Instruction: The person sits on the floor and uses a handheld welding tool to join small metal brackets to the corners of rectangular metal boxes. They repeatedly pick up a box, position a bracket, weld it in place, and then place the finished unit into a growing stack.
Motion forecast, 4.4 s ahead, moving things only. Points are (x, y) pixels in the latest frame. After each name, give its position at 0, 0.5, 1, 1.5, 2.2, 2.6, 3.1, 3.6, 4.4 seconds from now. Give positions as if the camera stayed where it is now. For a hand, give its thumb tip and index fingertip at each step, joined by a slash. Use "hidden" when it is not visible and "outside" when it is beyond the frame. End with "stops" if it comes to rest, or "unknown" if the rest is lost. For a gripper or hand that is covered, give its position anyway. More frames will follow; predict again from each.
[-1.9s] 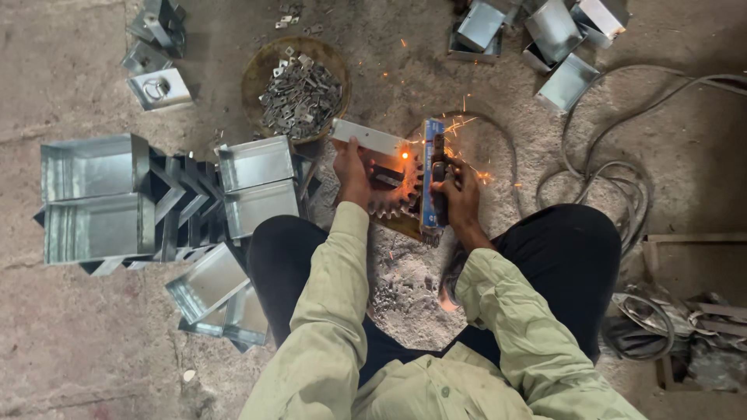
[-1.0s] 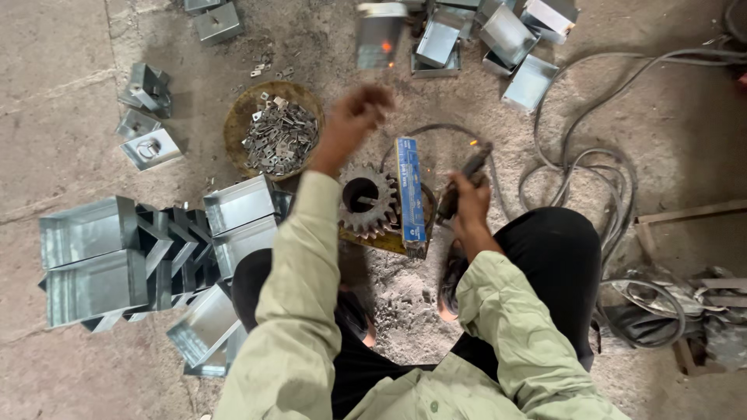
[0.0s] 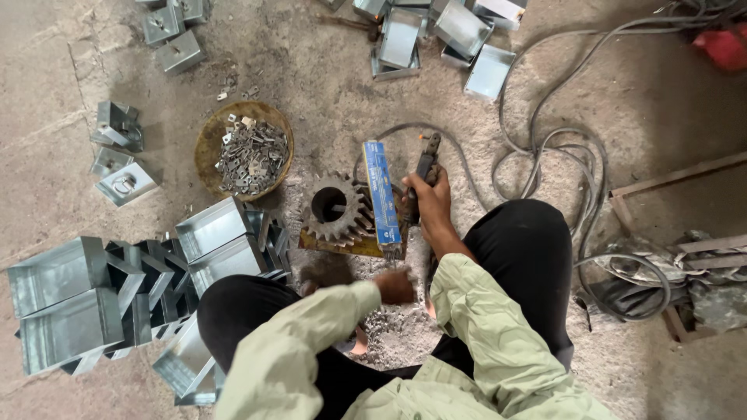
rectangular galvanized metal box: (184, 357) (184, 357) (184, 357) (184, 357) (184, 357) (200, 345) (76, 357) (320, 207) (323, 184)
black welding electrode holder: (423, 173) (443, 163) (446, 164) (428, 179) (417, 183) (396, 186) (376, 187) (389, 168) (369, 175)
thin welding rod: (392, 264) (392, 294) (392, 337) (371, 392) outside stops
left hand: (393, 295)/(404, 295) (411, 341)/(433, 330) (390, 307)/(390, 290) outside outside (213, 367)/(219, 355) (46, 406)/(57, 390) (315, 201)/(317, 199) (307, 163)/(304, 149)
right hand: (410, 173)/(419, 168) (444, 176)/(429, 162) (435, 170)/(433, 172) (415, 188)/(429, 173) (404, 192)/(418, 175) (381, 203)/(400, 178) (360, 209)/(384, 178) (372, 188)/(395, 171) (357, 204)/(376, 162)

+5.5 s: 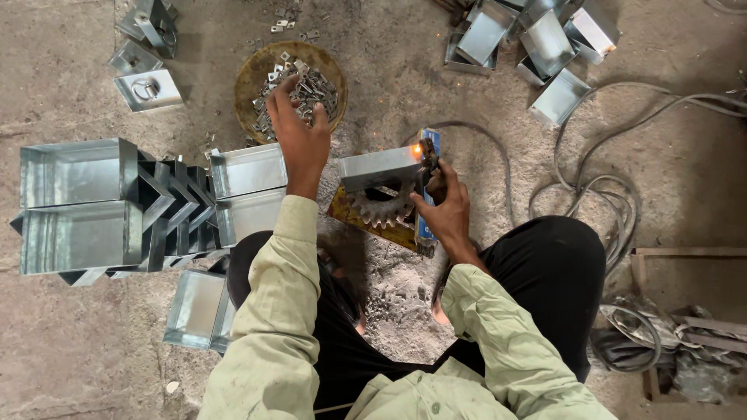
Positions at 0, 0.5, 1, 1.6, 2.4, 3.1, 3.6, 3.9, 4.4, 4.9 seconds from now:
rectangular galvanized metal box: (381, 169) (381, 169) (381, 169) (375, 122) (369, 151) (366, 152) (364, 148) (366, 151) (369, 162) (380, 170)
left hand: (317, 107)/(295, 76) (320, 107)/(298, 76) (337, 110)/(319, 88) (381, 142)/(364, 133) (363, 150)/(369, 152) (363, 150)/(369, 154) (364, 153)/(370, 157) (363, 151)/(369, 155) (395, 190)/(392, 181) (380, 158)/(387, 152)
right hand: (414, 197)/(442, 159) (415, 198)/(442, 163) (419, 187)/(456, 156) (420, 188)/(455, 157) (407, 201)/(432, 161) (408, 204)/(430, 166) (407, 202)/(429, 169) (415, 193)/(448, 159) stops

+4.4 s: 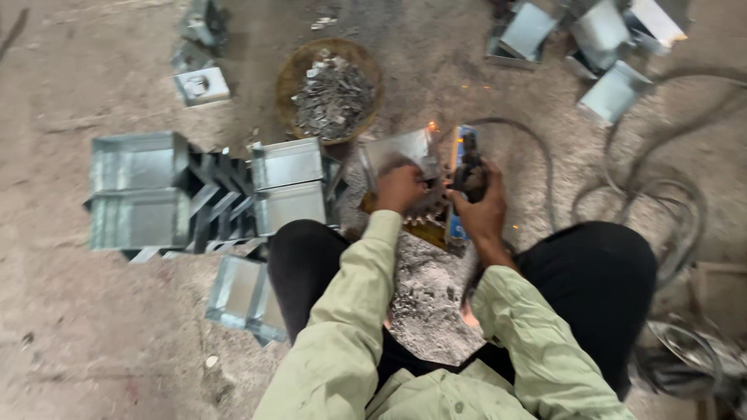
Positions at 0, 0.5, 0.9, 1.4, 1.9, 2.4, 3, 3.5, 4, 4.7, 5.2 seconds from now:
rectangular galvanized metal box: (397, 157) (408, 165) (412, 165) (405, 168) (405, 168) (405, 168) (420, 152) (390, 143) (396, 148) (406, 148) (406, 148)
black welding electrode holder: (469, 167) (462, 164) (460, 166) (457, 167) (457, 169) (470, 165) (471, 155) (466, 160) (474, 160) (493, 168) (491, 163)
thin welding rod: (354, 395) (354, 395) (354, 395) (354, 395) (354, 395) (354, 395) hidden hidden hidden hidden (321, 303)
left hand: (422, 185)/(420, 177) (408, 153)/(415, 147) (403, 140)/(406, 127) (358, 118)/(360, 105) (358, 114)/(359, 104) (344, 111)/(339, 94) (413, 170)/(412, 137) (387, 134)/(382, 134) (393, 144)/(391, 149) (401, 339)/(401, 334) (322, 295)/(326, 287)
right hand: (448, 191)/(483, 157) (443, 186)/(478, 157) (442, 188)/(473, 161) (439, 188)/(465, 160) (438, 189)/(464, 159) (450, 183)/(482, 158) (449, 169)/(484, 147) (443, 180)/(480, 158) (456, 174)/(489, 153) (476, 179)/(486, 169) (476, 172)/(493, 159)

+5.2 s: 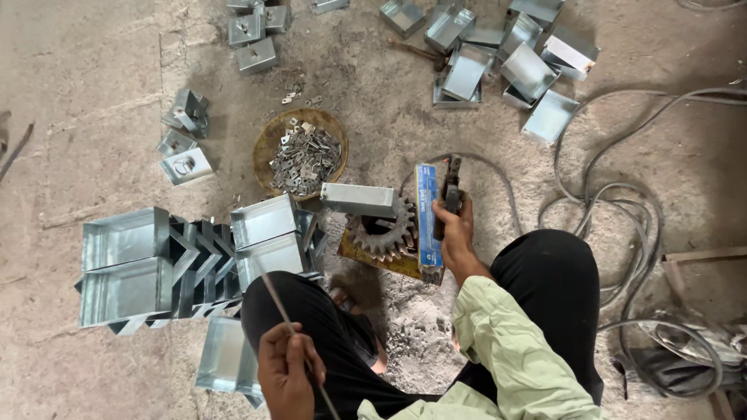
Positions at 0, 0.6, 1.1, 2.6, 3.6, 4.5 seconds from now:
black welding electrode holder: (448, 196) (439, 194) (454, 189) (454, 189) (514, 185) (456, 265)
thin welding rod: (300, 346) (388, 236) (381, 156) (348, 163) (480, 136) (407, 229)
left hand: (303, 341)/(307, 332) (391, 224)/(396, 223) (366, 180)/(361, 177) (354, 173)/(343, 174) (314, 153)/(303, 139) (309, 164)/(309, 154)
right hand: (435, 206)/(450, 192) (438, 212)/(458, 190) (447, 214)/(449, 198) (449, 211)/(448, 199) (485, 206)/(530, 176) (447, 289)/(462, 242)

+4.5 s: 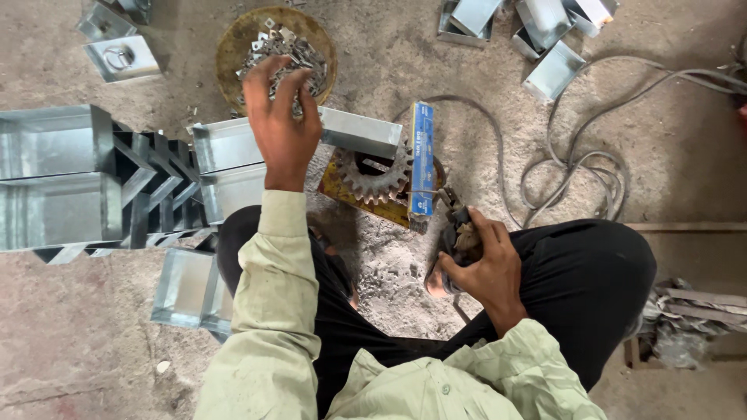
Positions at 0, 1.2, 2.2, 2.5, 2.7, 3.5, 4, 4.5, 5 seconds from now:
black welding electrode holder: (460, 231) (481, 222) (527, 262) (527, 264) (525, 260) (518, 262) (540, 250) (561, 233) (579, 210)
thin welding rod: (430, 192) (444, 186) (474, 176) (476, 174) (473, 175) (466, 176) (481, 170) (499, 157) (516, 124)
left hand: (303, 86)/(305, 73) (325, 93)/(331, 78) (319, 91)/(324, 79) (318, 88)/(324, 76) (318, 92)/(324, 79) (318, 95)/(324, 85) (360, 141)/(367, 116) (355, 140)/(348, 117) (354, 139)/(347, 111)
right hand: (445, 255)/(472, 207) (464, 245)/(498, 197) (495, 282)/(558, 244) (495, 280)/(557, 246) (492, 278)/(551, 243) (485, 278)/(543, 243) (502, 268)/(565, 234) (543, 242)/(589, 216) (532, 237)/(605, 199)

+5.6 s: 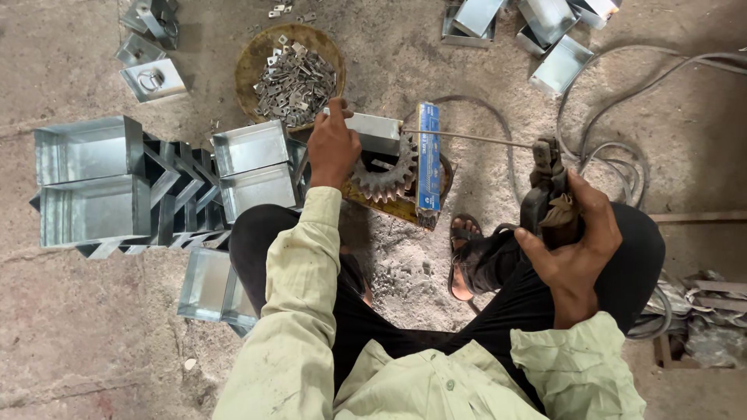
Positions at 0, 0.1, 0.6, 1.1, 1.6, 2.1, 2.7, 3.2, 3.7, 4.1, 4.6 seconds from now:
black welding electrode holder: (547, 196) (546, 196) (542, 197) (540, 201) (538, 201) (538, 198) (549, 194) (535, 196) (537, 197) (609, 189) (541, 121)
thin welding rod: (469, 136) (468, 137) (472, 139) (467, 140) (464, 142) (467, 140) (476, 132) (462, 140) (467, 143) (557, 106) (495, 17)
left hand: (349, 130)/(343, 104) (349, 129)/(344, 106) (345, 115)/(341, 95) (341, 124)/(336, 97) (341, 125)/(336, 98) (340, 121)/(325, 88) (329, 118)/(319, 94) (331, 115)/(321, 101) (329, 115)/(322, 104) (299, 117)/(310, 124) (340, 129)/(351, 135)
right hand: (517, 224)/(568, 176) (517, 225)/(567, 178) (518, 231)/(563, 182) (512, 229)/(562, 181) (511, 228)/(559, 178) (510, 228)/(557, 179) (514, 225)/(567, 182) (507, 227)/(553, 182) (508, 227)/(557, 177) (559, 213)/(633, 185) (558, 99)/(542, 109)

